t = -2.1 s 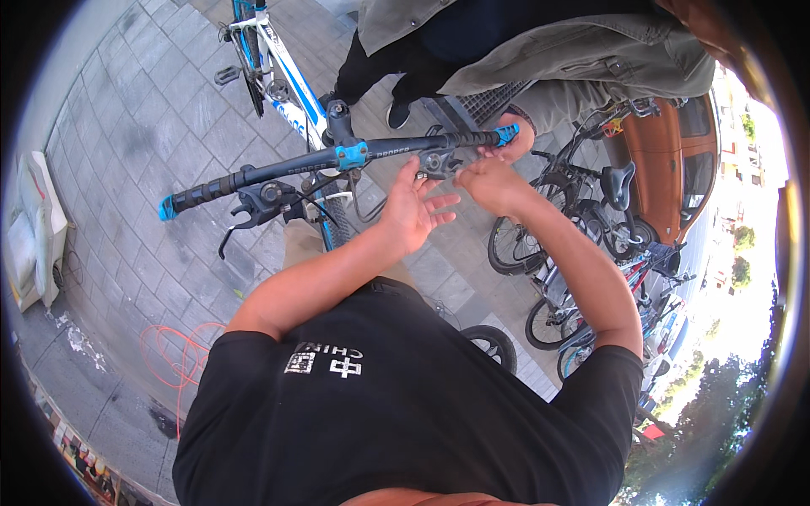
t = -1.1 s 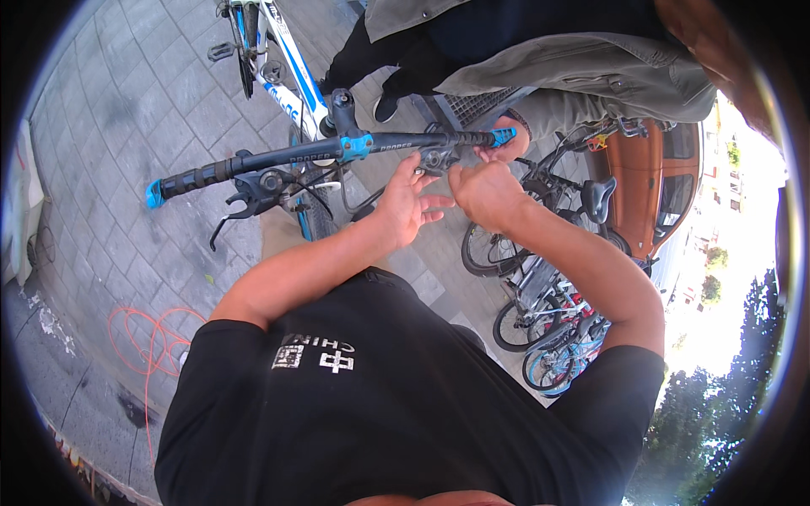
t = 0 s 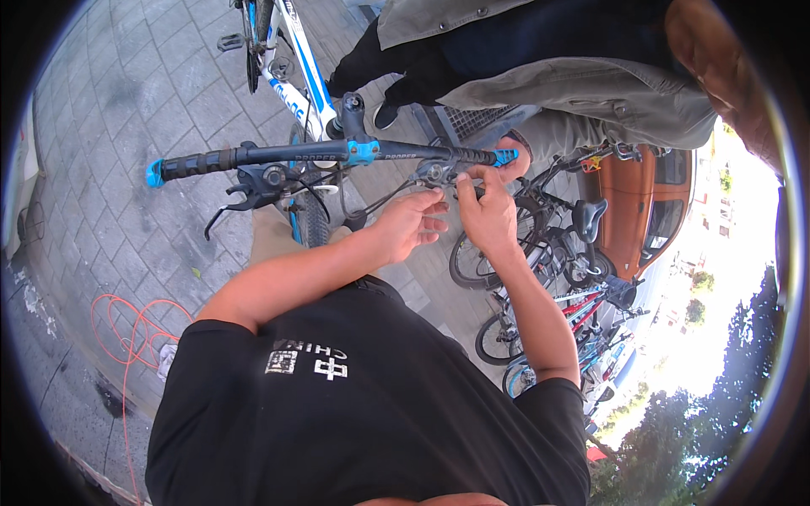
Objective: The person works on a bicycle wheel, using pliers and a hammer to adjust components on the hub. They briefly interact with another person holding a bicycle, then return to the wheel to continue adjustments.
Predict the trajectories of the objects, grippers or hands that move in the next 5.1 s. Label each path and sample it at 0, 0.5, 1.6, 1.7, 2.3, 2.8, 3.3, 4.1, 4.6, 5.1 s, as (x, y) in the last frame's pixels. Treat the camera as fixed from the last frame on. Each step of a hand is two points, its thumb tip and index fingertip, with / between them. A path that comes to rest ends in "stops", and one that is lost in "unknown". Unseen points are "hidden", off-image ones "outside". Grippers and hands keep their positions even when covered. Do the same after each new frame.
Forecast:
small black-handled screwdriver: (473, 190) (472, 204) (475, 197) (475, 202) (471, 201) (476, 202) (486, 204) (474, 204) (469, 200) (464, 201)
right hand: (467, 180)/(471, 177) (464, 197)/(476, 185) (467, 193)/(474, 183) (470, 191)/(478, 179) (464, 197)/(476, 181) (471, 193)/(481, 179) (480, 190)/(490, 178) (467, 199)/(472, 196) (464, 202)/(472, 193) (452, 196)/(459, 187)

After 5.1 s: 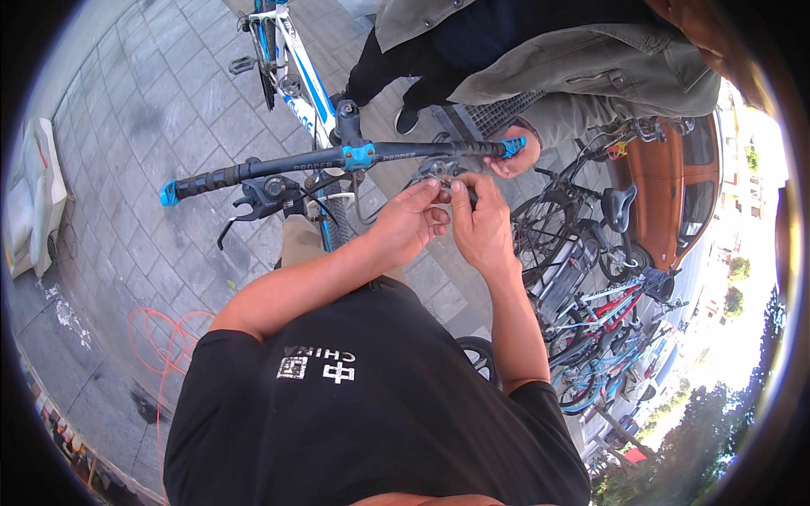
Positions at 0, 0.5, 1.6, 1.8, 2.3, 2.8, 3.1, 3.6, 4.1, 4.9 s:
left hand: (434, 181)/(449, 185) (435, 183)/(447, 187) (420, 187)/(425, 171) (417, 198)/(418, 178) (445, 173)/(453, 183) (443, 177)/(452, 188) (445, 182)/(461, 187) (447, 179)/(461, 180) (445, 183)/(459, 183) (440, 186)/(456, 189)
right hand: (456, 190)/(465, 181) (457, 185)/(462, 184) (459, 195)/(459, 175) (459, 180)/(460, 166) (442, 178)/(455, 169) (440, 197)/(460, 197) (459, 194)/(469, 195) (448, 190)/(453, 178) (447, 191)/(462, 173) (444, 193)/(459, 175)

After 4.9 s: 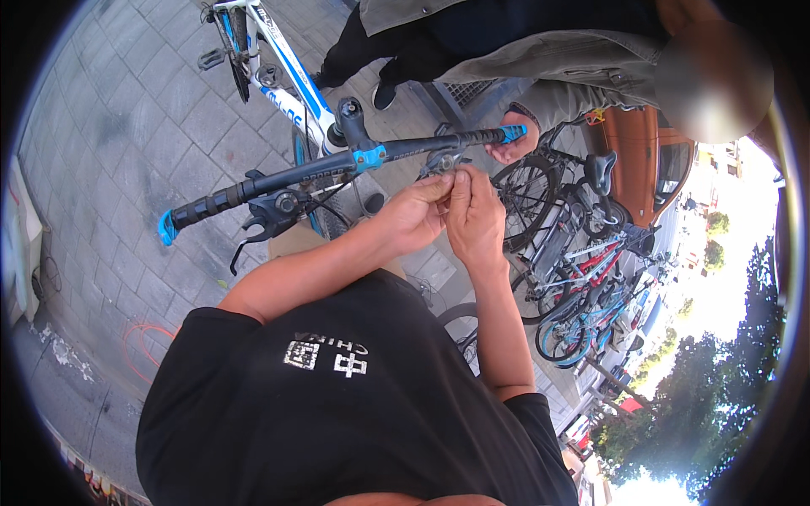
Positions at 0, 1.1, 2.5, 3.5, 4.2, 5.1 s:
left hand: (444, 176)/(460, 177) (421, 170)/(427, 152) (422, 171)/(420, 160) (422, 172)/(421, 159) (432, 173)/(445, 142) (428, 175)/(446, 144)
right hand: (452, 185)/(465, 166) (454, 177)/(460, 162) (473, 169)/(473, 165) (474, 176)/(477, 157) (467, 176)/(477, 157) (468, 178)/(476, 160)

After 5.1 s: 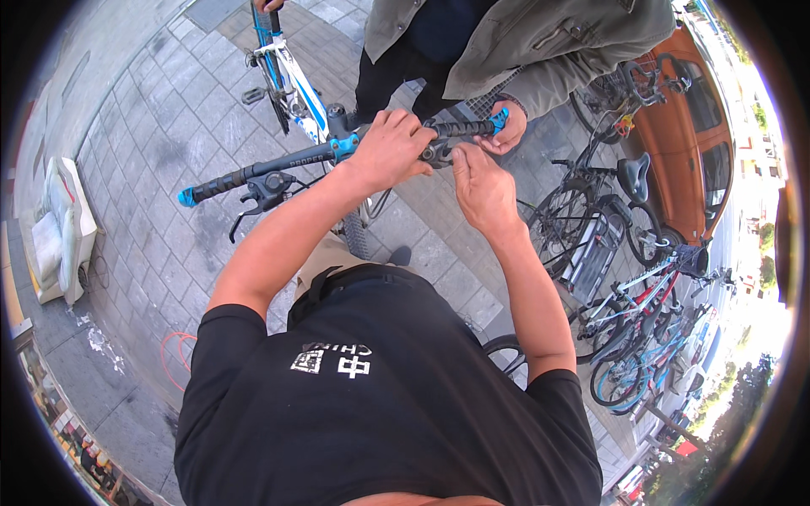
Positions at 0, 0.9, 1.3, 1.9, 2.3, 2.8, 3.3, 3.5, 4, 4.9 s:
small black-handled screwdriver: hidden (500, 170) (520, 235) hidden hidden hidden hidden hidden (279, 449) (306, 494)
dark plastic shifter cover: hidden (422, 148) (495, 216) hidden hidden hidden hidden hidden hidden hidden
left hand: (424, 171)/(433, 138) (414, 171)/(414, 156) (488, 228)/(486, 218) (479, 269)/(467, 255) (364, 268)/(356, 265) (345, 261)/(339, 245) (336, 273)/(336, 253) (267, 295)/(264, 284) (282, 327)/(284, 315) (342, 425)/(348, 414)
right hand: (455, 165)/(460, 146) (489, 155)/(484, 163) (510, 222)/(497, 224) (581, 285)/(577, 291) (586, 281)/(581, 285) (562, 301)/(561, 300) (374, 403)/(371, 403) (346, 423)/(343, 425) (283, 447)/(281, 443) (306, 497)/(305, 493)

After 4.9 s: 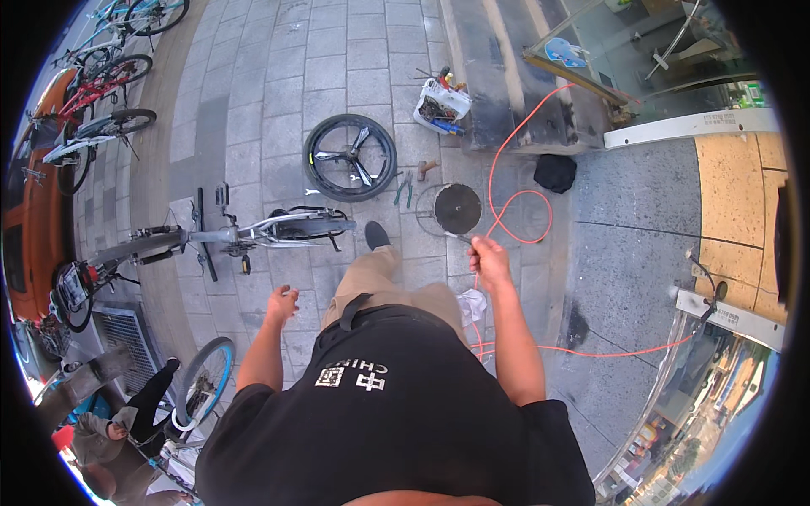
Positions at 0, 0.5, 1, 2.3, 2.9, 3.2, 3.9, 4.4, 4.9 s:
small black-handled screwdriver: (466, 240) (479, 114) (437, 68) hidden hidden hidden hidden hidden hidden
left hand: (296, 290)/(289, 286) (299, 234)/(294, 235) (353, 300)/(344, 316) (368, 188)/(354, 187) (424, 161)/(407, 152) (345, 198)/(330, 195) (333, 218)/(320, 217) (335, 221)/(322, 220) (336, 205)/(323, 206)
right hand: (473, 239)/(469, 239) (489, 118)/(488, 121) (441, 66)/(446, 67) (425, 64)/(425, 55) (373, 172)/(376, 177) (361, 141)/(362, 143) (399, 149)/(398, 145) (405, 161)/(404, 157) (403, 167)/(397, 163)

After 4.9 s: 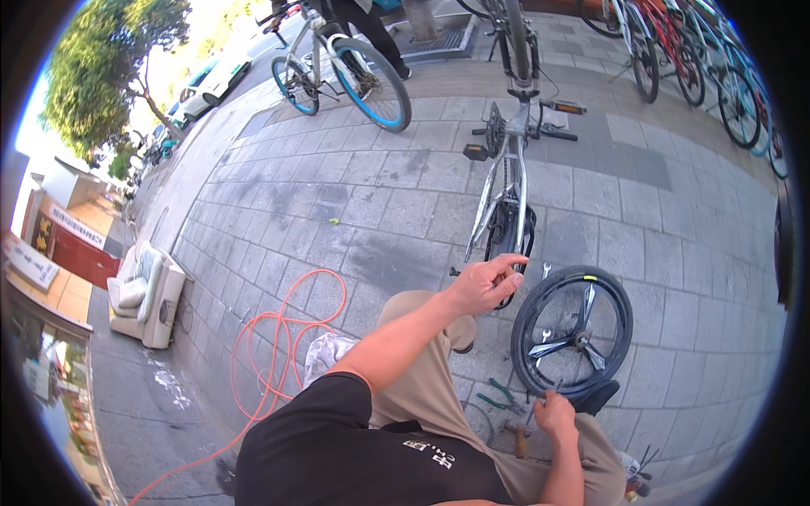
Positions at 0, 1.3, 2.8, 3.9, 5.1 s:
wooden-handled hammer: (520, 439) (574, 418) (635, 416) hidden hidden
left hand: (519, 280)/(522, 260) (519, 279)/(524, 260) (518, 282)/(526, 270) (436, 257)/(444, 239) (355, 376)/(362, 379)
right hand: (537, 403)/(547, 396) (584, 443)/(591, 442) (578, 459)/(583, 458) (599, 383)/(605, 388) (641, 398)/(647, 405)

